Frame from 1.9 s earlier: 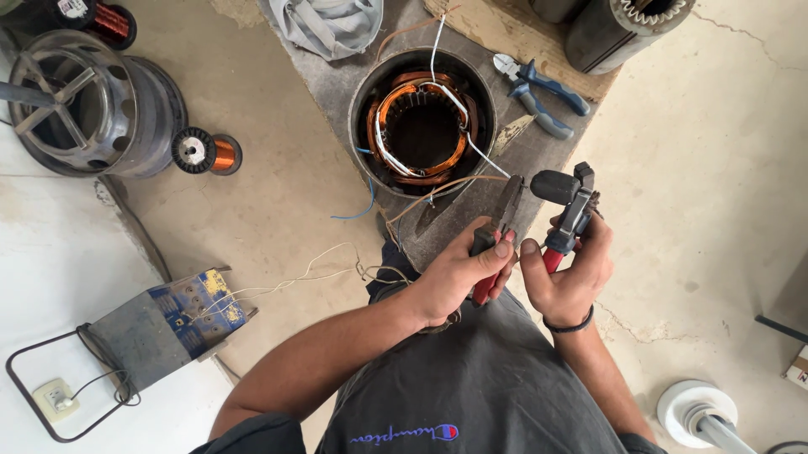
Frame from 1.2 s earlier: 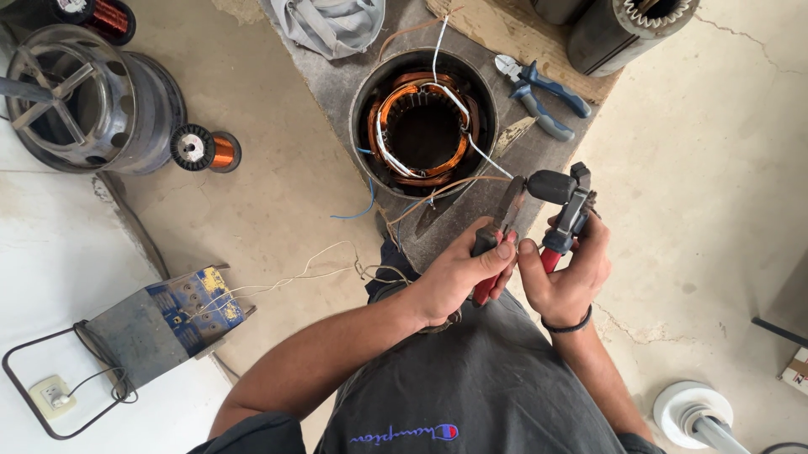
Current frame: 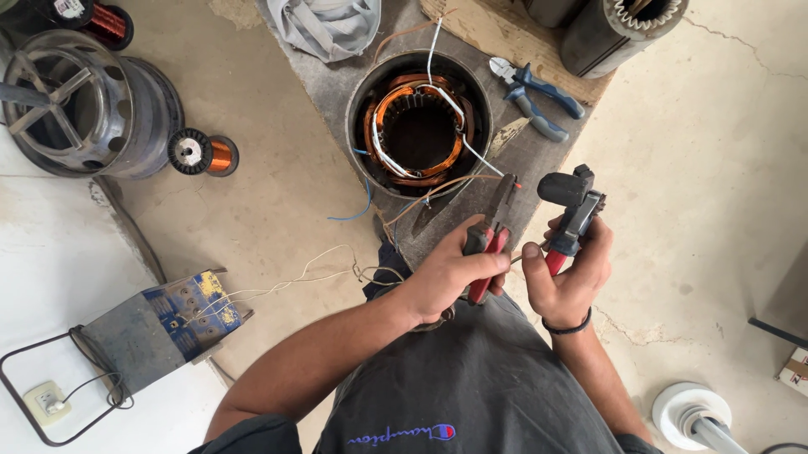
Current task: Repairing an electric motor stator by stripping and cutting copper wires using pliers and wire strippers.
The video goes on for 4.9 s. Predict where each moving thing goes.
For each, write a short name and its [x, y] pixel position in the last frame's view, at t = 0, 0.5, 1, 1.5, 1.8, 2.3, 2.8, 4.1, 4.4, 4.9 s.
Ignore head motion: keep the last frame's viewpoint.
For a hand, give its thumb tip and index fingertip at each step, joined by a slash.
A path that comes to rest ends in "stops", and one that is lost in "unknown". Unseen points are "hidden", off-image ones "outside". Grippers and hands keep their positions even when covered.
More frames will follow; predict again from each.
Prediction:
red and black combination pliers: [494, 232] [481, 244] [287, 288] outside outside outside outside outside [354, 25] [357, 32]
red-handled pliers with black carbon electrode: [571, 223] [589, 233] [593, 243] [576, 270] [553, 347] [580, 376] [597, 338] [596, 296] [534, 281] [415, 120]
left hand: [509, 258]/[505, 254] [477, 283]/[487, 267] [303, 309]/[311, 288] [44, 81]/[15, 29] outside outside outside [374, 3]/outside [349, 32]/[345, 7] [338, 46]/[352, 13]
right hand: [533, 241]/[571, 221] [542, 253]/[577, 231] [559, 270]/[577, 236] [530, 290]/[556, 253] [506, 348]/[544, 320] [534, 372]/[568, 350] [551, 340]/[584, 318] [543, 299]/[587, 277] [481, 265]/[536, 269] [384, 140]/[442, 132]

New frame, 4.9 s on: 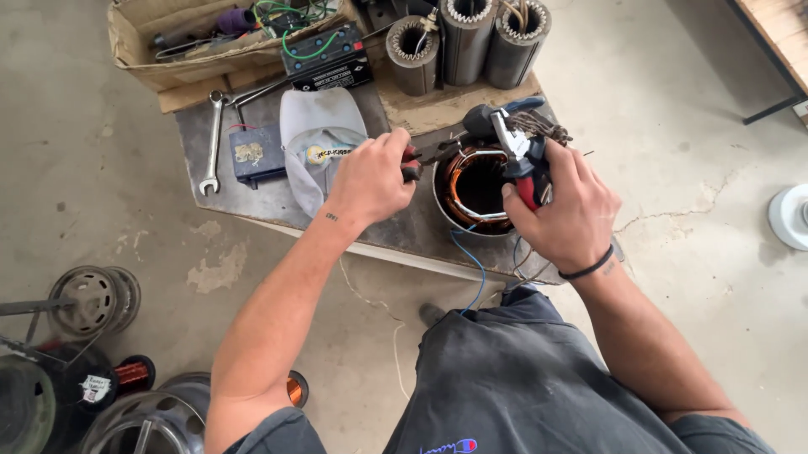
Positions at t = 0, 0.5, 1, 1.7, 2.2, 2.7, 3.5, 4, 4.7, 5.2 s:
red and black combination pliers: [414, 163] [411, 163] [410, 163] [409, 162] [417, 163] [421, 161] [431, 158] [431, 159] [428, 155] [381, 151]
red-handled pliers with black carbon electrode: [519, 158] [501, 159] [500, 160] [498, 158] [505, 157] [509, 157] [515, 158] [517, 160] [538, 167] [580, 192]
left hand: [408, 180]/[404, 156] [405, 179]/[399, 159] [406, 178]/[400, 159] [404, 178]/[396, 159] [412, 178]/[405, 157] [417, 175]/[410, 156] [423, 173]/[416, 153] [420, 175]/[417, 153] [420, 174]/[418, 149] [386, 175]/[397, 140]
right hand: [508, 188]/[545, 146] [494, 190]/[521, 144] [493, 192]/[522, 143] [489, 191]/[519, 143] [497, 193]/[528, 145] [501, 192]/[535, 147] [508, 193]/[540, 148] [509, 196]/[542, 149] [521, 202]/[558, 155] [569, 227]/[595, 183]

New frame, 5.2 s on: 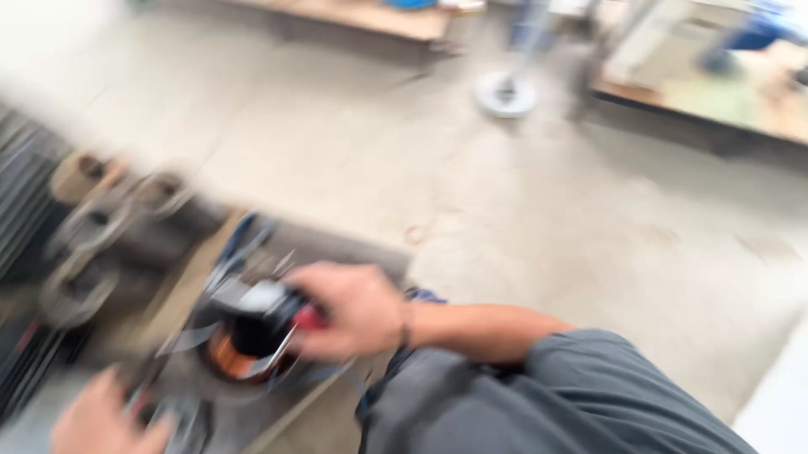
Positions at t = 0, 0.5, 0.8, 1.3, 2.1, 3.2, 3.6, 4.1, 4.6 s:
red and black combination pliers: [141, 397] [143, 396] [145, 396] [124, 410] [118, 397] [155, 391] [167, 388] stops
red-handled pliers with black carbon electrode: [278, 306] [277, 298] [301, 283] [307, 277] [307, 279] [252, 306] [241, 314] stops
right hand: [296, 337]/[283, 288] [299, 332]/[283, 279] [306, 327]/[297, 274] [317, 319]/[303, 278] [319, 320]/[303, 281] [267, 335]/[259, 282] [256, 339]/[245, 289] stops

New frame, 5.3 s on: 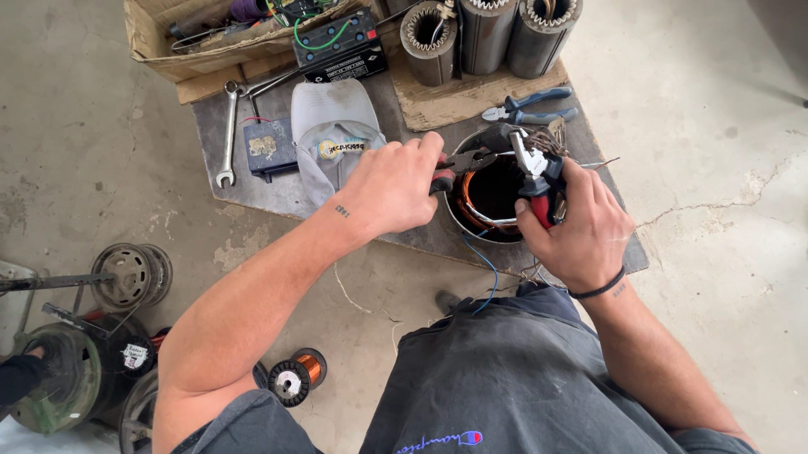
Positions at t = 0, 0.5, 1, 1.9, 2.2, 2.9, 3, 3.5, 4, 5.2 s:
red and black combination pliers: [443, 170] [444, 170] [444, 169] [445, 167] [446, 167] [446, 167] [445, 166] [447, 165] [439, 167] [418, 171]
red-handled pliers with black carbon electrode: [533, 178] [532, 178] [531, 177] [532, 176] [532, 175] [534, 176] [532, 174] [544, 174] stops
left hand: [424, 197]/[428, 163] [425, 195]/[428, 163] [423, 195]/[428, 161] [424, 192]/[428, 158] [423, 192]/[429, 157] [422, 189]/[429, 156] [422, 190]/[429, 156] [421, 194]/[430, 158] [417, 197]/[428, 154] [392, 201]/[409, 149]

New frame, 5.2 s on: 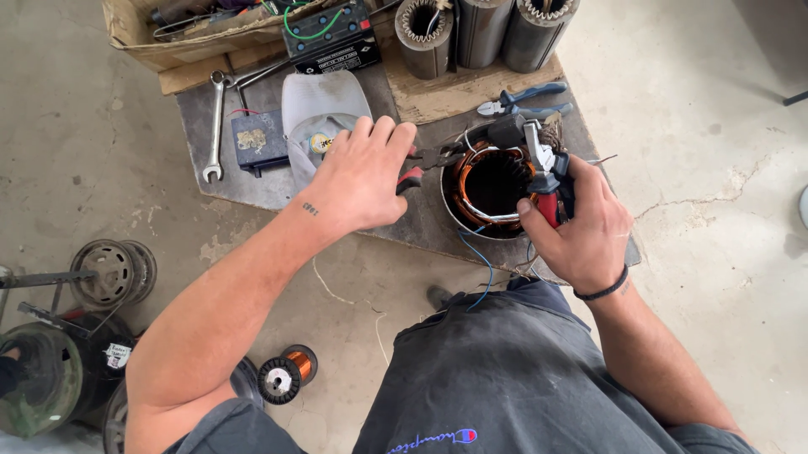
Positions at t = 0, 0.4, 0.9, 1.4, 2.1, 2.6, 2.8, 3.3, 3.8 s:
red and black combination pliers: [413, 166] [412, 148] [420, 150] [419, 150] [416, 148] [414, 148] [417, 148] [417, 149] [427, 160]
left hand: [387, 197]/[404, 143] [390, 182]/[403, 132] [396, 184]/[409, 140] [397, 183]/[407, 143] [392, 180]/[403, 141] [389, 180]/[400, 144] [390, 180]/[402, 144] [396, 175]/[405, 142] [402, 168]/[414, 136]

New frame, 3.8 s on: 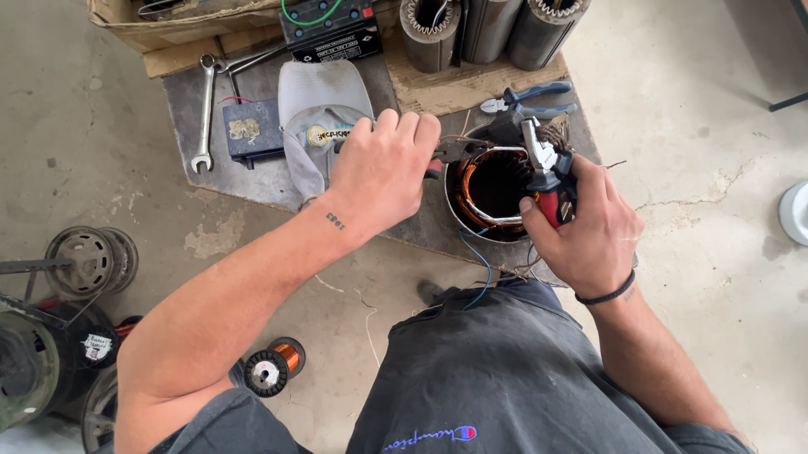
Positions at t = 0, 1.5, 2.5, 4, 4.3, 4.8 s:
left hand: [406, 165]/[421, 132] [411, 168]/[426, 140] [408, 191]/[424, 151] [401, 196]/[421, 151] [394, 197]/[412, 146] [393, 195]/[410, 140]

